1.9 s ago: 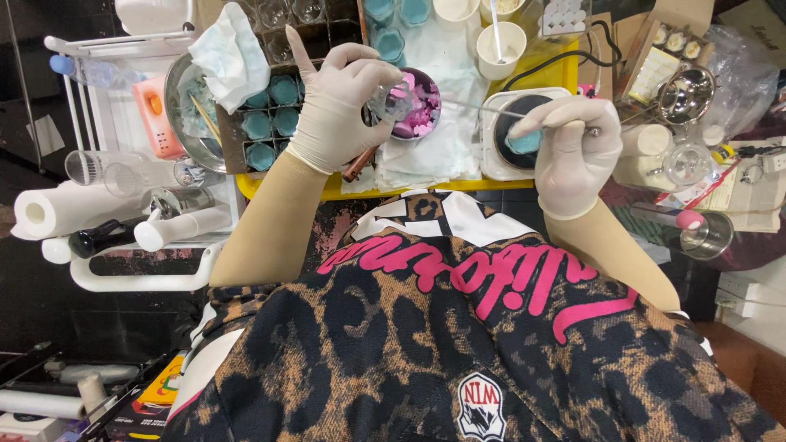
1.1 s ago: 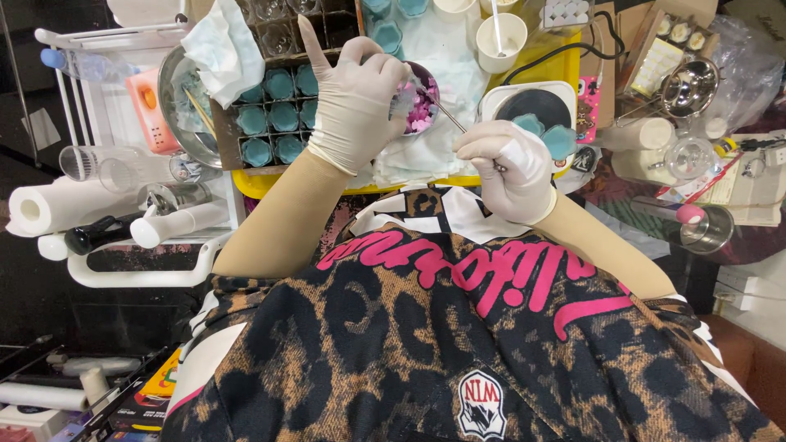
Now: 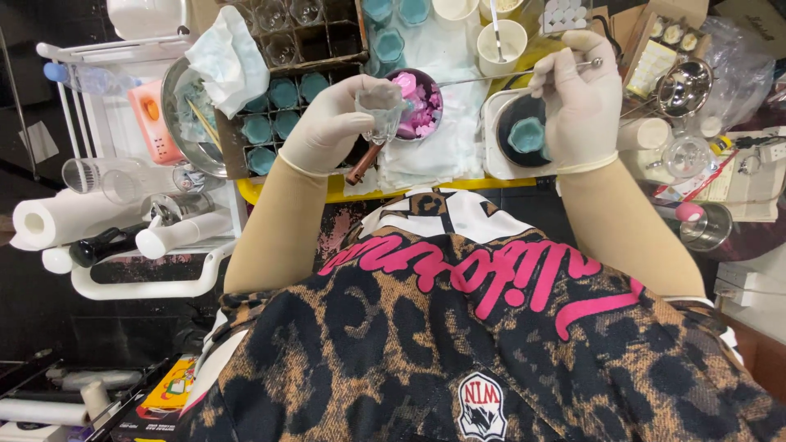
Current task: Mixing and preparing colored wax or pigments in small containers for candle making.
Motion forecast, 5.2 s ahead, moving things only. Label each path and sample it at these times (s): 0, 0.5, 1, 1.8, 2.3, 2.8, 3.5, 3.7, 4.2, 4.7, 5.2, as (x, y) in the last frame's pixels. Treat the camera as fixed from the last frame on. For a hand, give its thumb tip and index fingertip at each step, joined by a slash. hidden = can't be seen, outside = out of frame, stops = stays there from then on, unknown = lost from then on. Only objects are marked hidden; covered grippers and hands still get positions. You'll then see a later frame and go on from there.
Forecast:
long metal stirring spoon: (506, 75) (510, 70) (513, 81) (510, 92) (518, 102) (514, 110) (518, 107) (520, 108) (567, 83) (588, 89) (630, 94)
clear faceted glass with wax residue: (381, 110) (373, 115) (375, 119) (360, 128) (392, 127) outside outside outside outside stops
faceted glass of teal wax: (388, 45) (388, 45) (388, 45) (388, 45) (388, 45) (388, 45) (388, 45) (388, 45) (388, 45) (446, 34) (486, 26)
left hand: (374, 120)/(388, 92) (388, 131)/(375, 100) (386, 133)/(379, 102) (363, 146)/(370, 109) (398, 161)/(393, 120) (370, 26)/outside outside (366, 2)/outside (400, 53)/(369, 34) (413, 36)/(360, 3) (455, 58)/(442, 22)
right hand: (564, 52)/(567, 39) (563, 42)/(563, 31) (563, 60)/(567, 46) (564, 71)/(568, 57) (578, 89)/(583, 77) (572, 104)/(576, 93) (568, 109)/(572, 98) (568, 108)/(572, 97) (642, 89)/(648, 77) (658, 99)/(667, 85) (718, 118)/(721, 107)

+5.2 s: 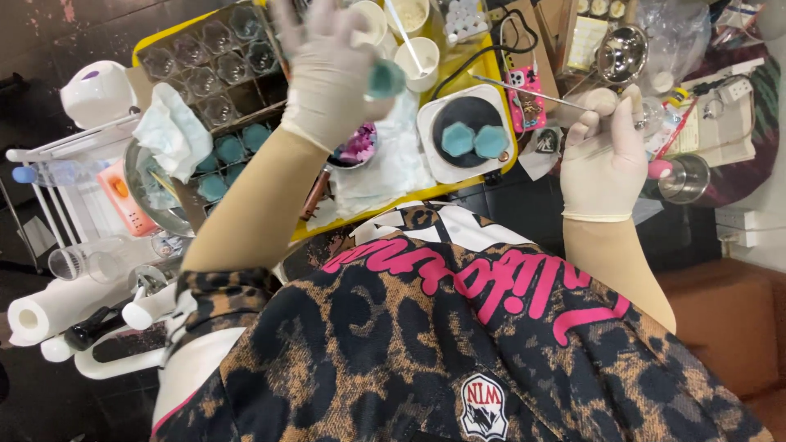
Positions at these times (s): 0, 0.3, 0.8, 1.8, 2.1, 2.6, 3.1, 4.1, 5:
long metal stirring spoon: (550, 98) (570, 114) (577, 122) (553, 128) (543, 132) (541, 138) (535, 147) (382, 176) (336, 178)
faceted glass of teal wax: (383, 80) (451, 100) (459, 107) (460, 119) stops
faceted glass of teal wax: (457, 139) (457, 139) (457, 139) (457, 139) (446, 149) (444, 150) (438, 154) (309, 242) (217, 250)
left hand: (383, 96)/(363, 67) (437, 114)/(449, 76) (437, 116)/(465, 98) (432, 177)/(432, 127) (440, 174)/(436, 136) (444, 171)/(429, 137) (442, 169)/(427, 142) (374, 230)/(363, 186) (341, 238)/(336, 192)
right hand: (631, 106)/(630, 96) (654, 121)/(650, 106) (653, 126)/(650, 115) (627, 126)/(620, 119) (616, 127)/(609, 116) (605, 132)/(603, 122) (598, 145)/(602, 139) (418, 150)/(427, 124) (370, 161)/(386, 129)

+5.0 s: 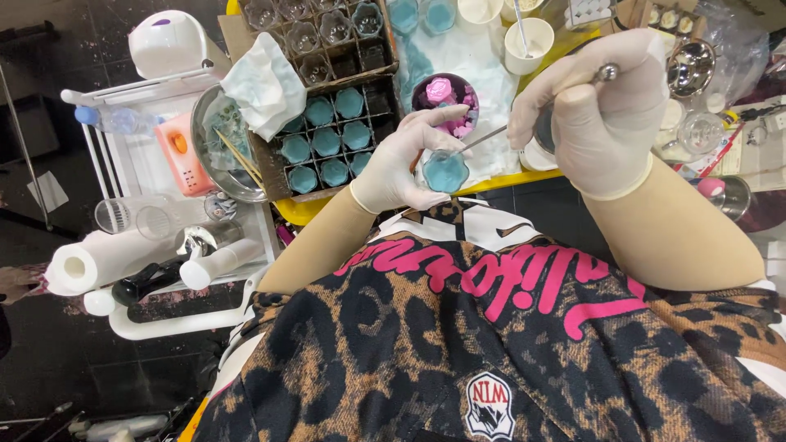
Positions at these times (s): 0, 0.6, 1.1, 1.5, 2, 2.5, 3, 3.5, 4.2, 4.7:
long metal stirring spoon: (511, 125) (519, 135) (541, 145) (544, 145) (537, 153) (522, 155) (532, 172) (534, 156) (503, 124) (523, 114)
faceted glass of teal wax: (445, 171) (449, 165) (459, 160) (462, 148) (462, 141) (466, 148) (460, 139) (451, 139) (438, 116) (460, 105)
left hand: (449, 202)/(453, 155) (464, 186)/(458, 150) (471, 181)/(455, 141) (479, 158)/(453, 133) (477, 143)/(448, 124) (480, 155)/(451, 131) (467, 159)/(449, 126) (463, 159)/(443, 124) (449, 136)/(434, 98) (442, 95)/(443, 86)
right hand: (574, 104)/(578, 76) (574, 121)/(584, 94) (589, 159)/(584, 139) (594, 160)/(582, 140) (576, 171)/(560, 151) (542, 178)/(551, 163) (569, 186)/(566, 181) (601, 164)/(581, 151) (527, 126)/(540, 118) (542, 114)/(549, 107)

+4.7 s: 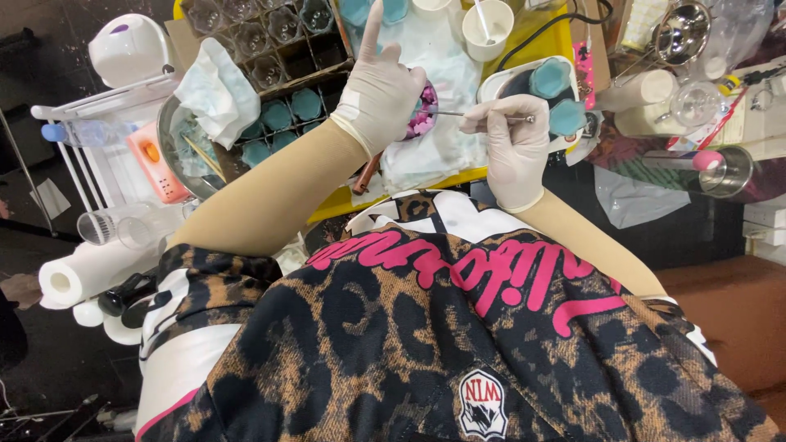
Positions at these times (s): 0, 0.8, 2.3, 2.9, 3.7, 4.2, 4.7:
long metal stirring spoon: (473, 115) (475, 117) (462, 99) (467, 106) (464, 115) (466, 111) (467, 108)
faceted glass of teal wax: (416, 106) (420, 114) (390, 107) stops
left hand: (398, 96)/(397, 87) (401, 90)/(402, 89) (387, 121)/(375, 83) (392, 126)/(380, 82) (390, 124)/(378, 80) stops
right hand: (493, 115)/(500, 108) (500, 117)/(504, 109) (514, 82)/(510, 75) (517, 93)/(525, 84) (503, 108)/(511, 101) (505, 105)/(516, 100) (514, 101)/(524, 105)

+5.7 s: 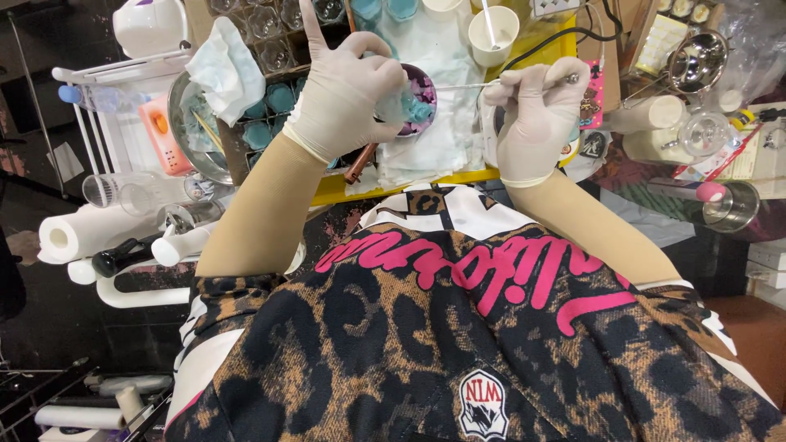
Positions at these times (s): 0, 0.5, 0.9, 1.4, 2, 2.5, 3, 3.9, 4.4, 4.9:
long metal stirring spoon: (486, 85) (487, 83) (478, 92) (476, 100) (472, 109) (460, 126) (467, 109) (465, 121) (458, 133) (452, 132)
left hand: (395, 126)/(387, 90) (388, 122)/(386, 89) (391, 115)/(399, 78) (386, 114)/(398, 78) (383, 116)/(385, 80) (379, 114)/(388, 81) (376, 107)/(387, 90) (380, 92)/(387, 86) (376, 100)/(383, 85) (386, 96)/(390, 86)
right hand: (533, 69)/(549, 73) (539, 68)/(551, 74) (511, 84)/(523, 89) (501, 95)/(517, 102) (505, 105)/(522, 114) (482, 127)/(498, 131) (494, 105)/(508, 112) (491, 120)/(506, 130) (480, 138)/(496, 148) (460, 136)/(479, 147)

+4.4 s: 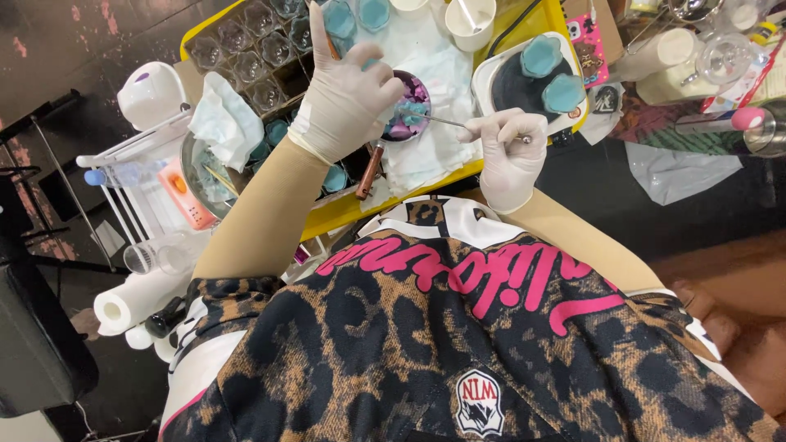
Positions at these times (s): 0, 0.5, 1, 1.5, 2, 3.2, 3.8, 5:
long metal stirring spoon: (462, 125) (455, 126) (458, 134) (465, 132) (485, 136) (492, 127) (520, 121) (500, 94)
faceted glass of teal wax: (388, 110) (396, 110) (379, 94) (367, 96) (366, 101) (367, 106) (380, 103) (407, 108)
left hand: (377, 112)/(380, 97) (386, 106)/(387, 96) (372, 96)/(370, 79) (371, 111)/(362, 84) (376, 117)/(364, 89) (378, 121)/(365, 94) (387, 118)/(381, 91) (414, 119)/(408, 93)
right hand: (486, 124)/(504, 132) (465, 128)/(486, 135) (474, 141)/(492, 145) (501, 131)/(514, 138) (528, 135)/(542, 143) (540, 122)/(551, 116) (588, 119)/(593, 106) (571, 100)/(543, 97)

